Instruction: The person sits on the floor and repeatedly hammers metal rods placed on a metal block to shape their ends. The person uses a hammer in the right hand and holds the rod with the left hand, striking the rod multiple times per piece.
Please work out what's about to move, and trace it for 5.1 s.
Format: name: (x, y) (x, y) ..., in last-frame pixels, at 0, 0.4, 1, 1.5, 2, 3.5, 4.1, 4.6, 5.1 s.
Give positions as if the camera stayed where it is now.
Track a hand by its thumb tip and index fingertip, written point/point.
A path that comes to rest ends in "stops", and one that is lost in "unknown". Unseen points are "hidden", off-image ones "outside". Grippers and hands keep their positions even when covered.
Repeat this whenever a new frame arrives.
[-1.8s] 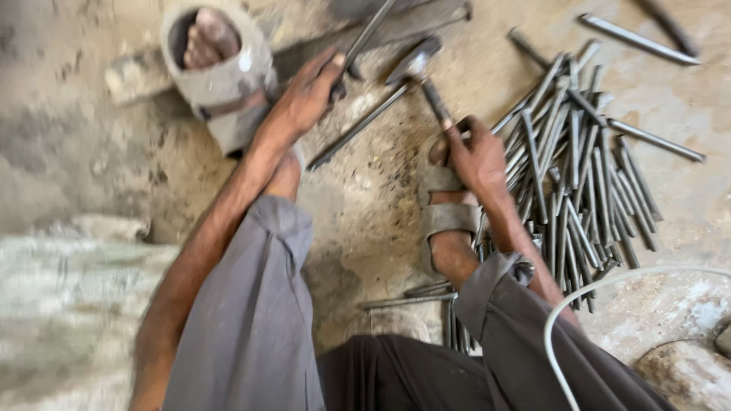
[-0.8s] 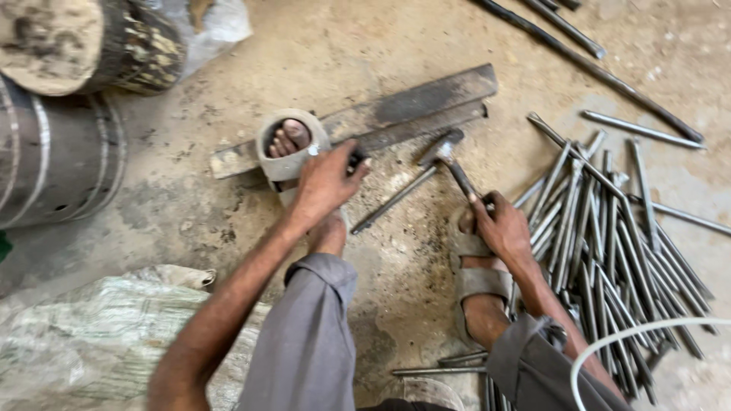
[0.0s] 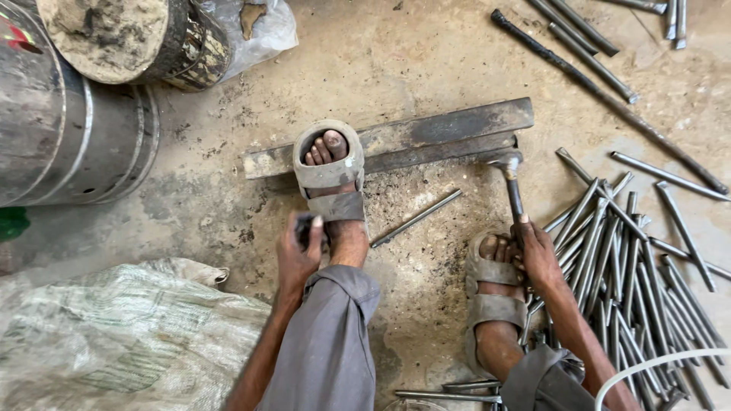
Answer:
hammer: (515, 196) (515, 195) (511, 197) (507, 193) (515, 190) (520, 154) (496, 147) (529, 138) (541, 145)
short steel rod: (416, 218) (419, 216) (429, 216) (452, 175) (424, 158) stops
left hand: (322, 222)/(319, 217) (441, 223)/(429, 203) (430, 227)/(422, 211) (438, 195)/(443, 187) (412, 176)/(405, 163) stops
right hand: (523, 220)/(511, 229) (521, 224)/(514, 227) (517, 225)/(512, 227) (511, 221)/(511, 225) (520, 229)/(525, 225) (522, 185)/(513, 196) (504, 176)/(503, 182) (524, 175)/(515, 184) (533, 188)/(520, 191)

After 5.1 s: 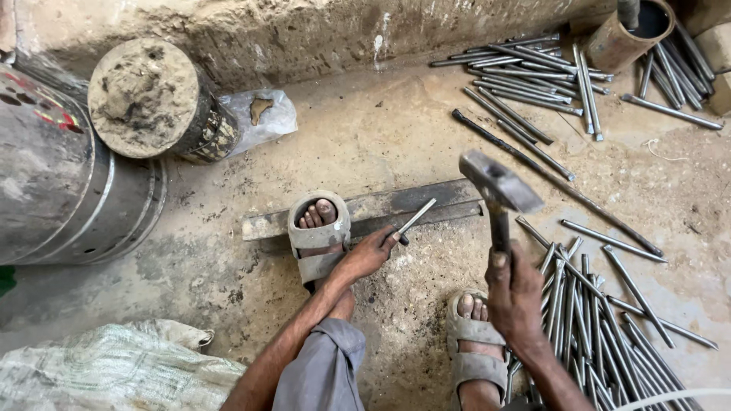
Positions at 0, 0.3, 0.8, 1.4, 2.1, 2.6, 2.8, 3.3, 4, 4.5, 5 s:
hammer: (499, 217) (473, 210) (477, 215) (493, 214) (475, 219) (477, 226) (477, 228) (470, 228) (476, 218) (457, 226) (465, 234)
right hand: (495, 253)/(487, 256) (485, 245)/(483, 255) (488, 250)/(486, 258) (501, 256)/(498, 262) (478, 246)/(475, 252) (479, 251)/(485, 252) (480, 253)/(484, 254) (476, 256)/(480, 258) (487, 253)/(483, 259) (473, 252)/(477, 259) (477, 259)/(478, 264)

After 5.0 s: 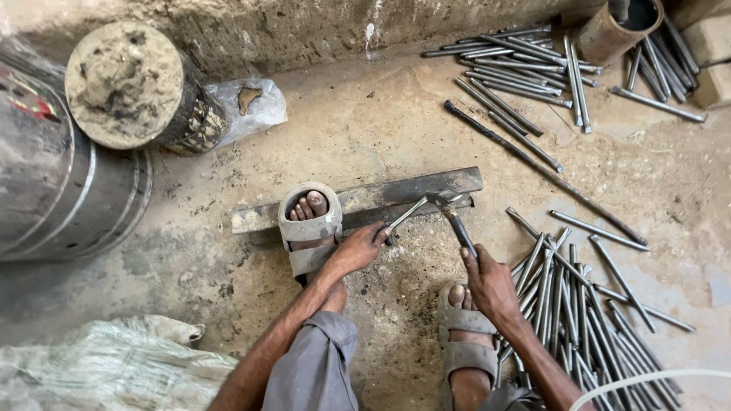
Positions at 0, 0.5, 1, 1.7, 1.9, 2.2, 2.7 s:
hammer: (457, 225) (464, 224) (451, 211) (455, 213) (458, 207) (454, 217) (442, 217)
right hand: (468, 250)/(469, 255) (469, 249)/(474, 253) (457, 242)/(459, 250) (465, 239)/(464, 242) (470, 235)/(472, 239) (460, 240)/(460, 244) (456, 239)/(460, 242)

